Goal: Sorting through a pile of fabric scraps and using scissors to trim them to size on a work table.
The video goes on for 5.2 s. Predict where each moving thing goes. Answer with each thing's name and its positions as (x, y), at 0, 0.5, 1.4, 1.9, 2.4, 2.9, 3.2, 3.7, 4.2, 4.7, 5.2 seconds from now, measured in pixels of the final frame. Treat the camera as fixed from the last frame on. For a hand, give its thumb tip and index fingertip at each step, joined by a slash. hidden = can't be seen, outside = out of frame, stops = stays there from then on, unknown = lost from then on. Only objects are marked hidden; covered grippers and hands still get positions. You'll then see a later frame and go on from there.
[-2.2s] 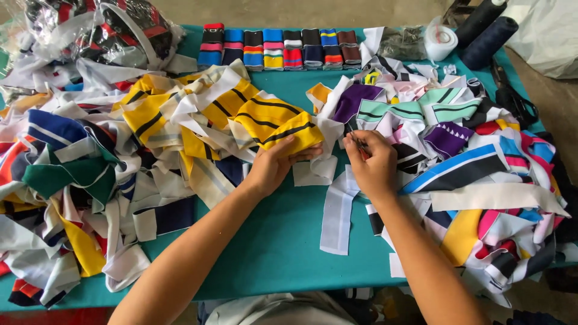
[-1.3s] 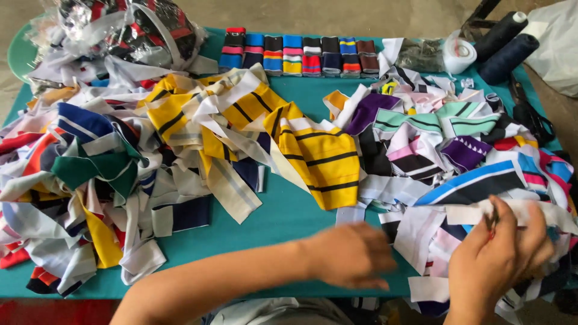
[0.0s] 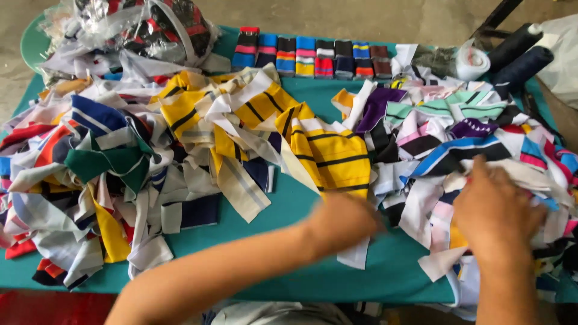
yellow black-striped fabric piece with white edge: (331, 160) (333, 134) (327, 120) (330, 125) (329, 126) (328, 128) (324, 126) (322, 126) (320, 127) (323, 131) (318, 126)
red-handled thread snips: (408, 170) (369, 141) (382, 128) (384, 132) (382, 138) (375, 146) (386, 138) (381, 144) (375, 146) (386, 137) (371, 150)
pile of blue, pink, mint and white fabric scraps: (483, 176) (498, 178) stops
left hand: (377, 236)/(382, 224) (326, 110)/(323, 125) (333, 121)/(337, 132) (335, 133)/(334, 157) (330, 142)/(325, 148) (347, 144)/(347, 159) (339, 134)/(339, 165) (328, 126)/(337, 139) (335, 133)/(339, 136) (323, 127)/(328, 123) (328, 125)/(324, 122)
right hand: (474, 181)/(482, 155) (351, 154)/(353, 146) (353, 133)/(356, 126) (361, 130)/(357, 131) (351, 149)/(355, 134) (349, 150)/(347, 149) (353, 144)/(357, 136) (358, 140)/(363, 134) (353, 145)/(355, 137) (369, 134)/(371, 129) (355, 142)/(360, 153)

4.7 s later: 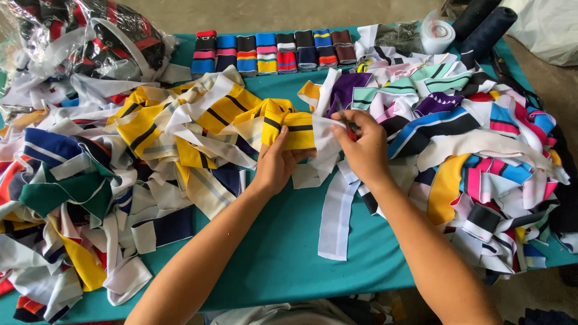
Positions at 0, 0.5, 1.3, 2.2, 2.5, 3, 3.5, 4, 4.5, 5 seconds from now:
yellow black-striped fabric piece with white edge: (289, 127) (284, 122) (295, 123) (276, 166) (257, 171) (293, 175) (291, 168) (272, 192) (266, 196) (266, 183)
red-handled thread snips: (350, 125) (339, 139) (355, 117) (345, 137) (339, 180) (351, 148) (338, 138) (328, 152) (336, 151) (342, 143)
left hand: (284, 123)/(292, 118) (291, 120)/(290, 118) (295, 125)/(304, 133) (273, 170)/(264, 175) (282, 283)/(246, 278) (284, 179)/(277, 181) (289, 181)/(299, 154) (260, 180)/(276, 173) (317, 178)/(318, 162) (299, 142)/(299, 146)
right hand: (332, 123)/(334, 118) (321, 134)/(329, 144) (347, 125)/(346, 133) (345, 156)/(332, 165) (340, 200)/(340, 204) (343, 130)/(336, 135) (323, 154)/(323, 155) (316, 173)/(313, 177) (315, 171)/(323, 171) (342, 127)/(330, 145)

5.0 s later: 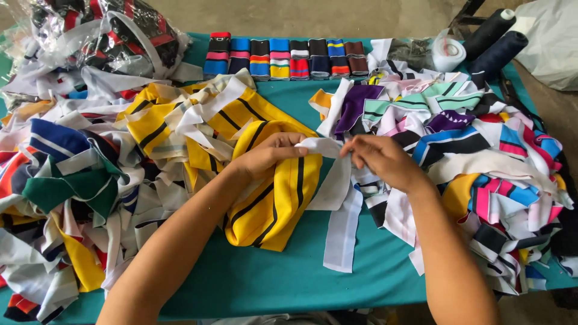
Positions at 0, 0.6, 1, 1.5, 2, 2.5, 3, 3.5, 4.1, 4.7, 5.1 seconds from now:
red-handled thread snips: (354, 153) (340, 158) (334, 162) (334, 162) (334, 162) (332, 163) (332, 164) (332, 161) hidden hidden hidden
left hand: (312, 151)/(312, 155) (313, 158)/(313, 139) (314, 162)/(317, 141) (314, 163)/(319, 141) (314, 165)/(320, 141) (314, 169)/(322, 145) (315, 166)/(322, 143) (316, 153)/(323, 137) (319, 184)/(338, 155) stops
right hand: (356, 138)/(341, 155) (338, 147)/(354, 182) (331, 151)/(343, 181) (331, 154)/(347, 182) (334, 154)/(348, 182) (332, 155)/(349, 183) (334, 158)/(351, 184) (331, 155)/(348, 182) (338, 157)/(350, 183) (333, 159)/(349, 184) (332, 161)/(349, 186)

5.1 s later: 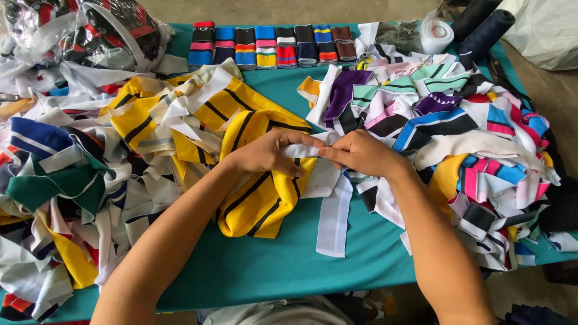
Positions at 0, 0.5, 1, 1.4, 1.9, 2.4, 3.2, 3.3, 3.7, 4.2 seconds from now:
yellow black-striped fabric piece with white edge: (266, 185) (266, 186) (267, 186) (268, 187) (268, 186) (264, 184) (274, 183) (280, 178) stops
red-handled thread snips: hidden hidden hidden hidden (327, 153) (343, 148) (348, 134) (358, 131) (342, 137) (340, 137)
left hand: (305, 175)/(326, 142) (306, 175)/(328, 140) (303, 179)/(327, 142) (301, 180)/(326, 143) (301, 179)/(325, 138) (301, 169)/(321, 116) (289, 157)/(294, 145) (283, 153)/(276, 157) (273, 129)/(287, 146) (300, 142)/(303, 147)
right hand: (321, 149)/(339, 173) (322, 147)/(340, 172) (322, 147)/(342, 172) (321, 147)/(339, 173) (325, 150)/(342, 173) (327, 164)/(325, 164) (329, 151)/(327, 142) (330, 150)/(328, 142) (327, 154)/(325, 152) (318, 157)/(324, 158)

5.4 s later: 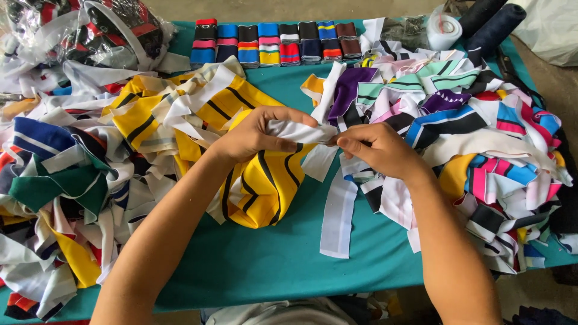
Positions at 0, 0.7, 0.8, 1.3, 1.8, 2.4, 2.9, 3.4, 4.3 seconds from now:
red-handled thread snips: (336, 141) (335, 137) (334, 137) (337, 142) (337, 141) (331, 143) (324, 142) (330, 143) (330, 143)
left hand: (297, 148)/(311, 120) (312, 158)/(322, 121) (314, 159)/(325, 123) (310, 159)/(325, 122) (309, 160)/(324, 121) (310, 159)/(324, 118) stops
right hand: (338, 139)/(329, 147) (328, 137)/(335, 162) (327, 137)/(336, 163) (330, 140)/(344, 166) (330, 138)/(338, 165) (328, 137)/(332, 162) (329, 135)/(344, 167) (325, 138)/(329, 163) (327, 139)/(329, 161)

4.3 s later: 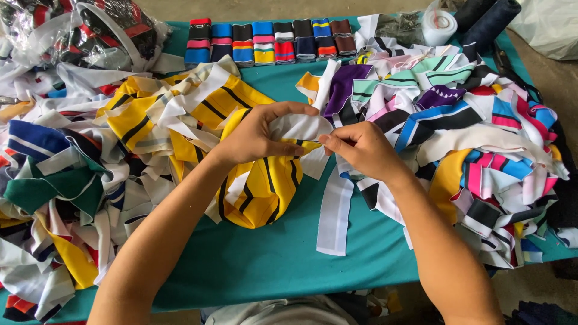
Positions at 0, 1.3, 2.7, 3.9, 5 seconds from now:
red-handled thread snips: (325, 141) (321, 145) (318, 147) (339, 127) (338, 142)
left hand: (305, 156)/(317, 113) (308, 161)/(322, 118) (308, 166)/(325, 121) (296, 128)/(303, 106) (297, 158)/(317, 128)
right hand: (323, 136)/(324, 158) (317, 140)/(323, 163) (313, 142)/(328, 166) (320, 141)/(313, 139) (328, 136)/(332, 147)

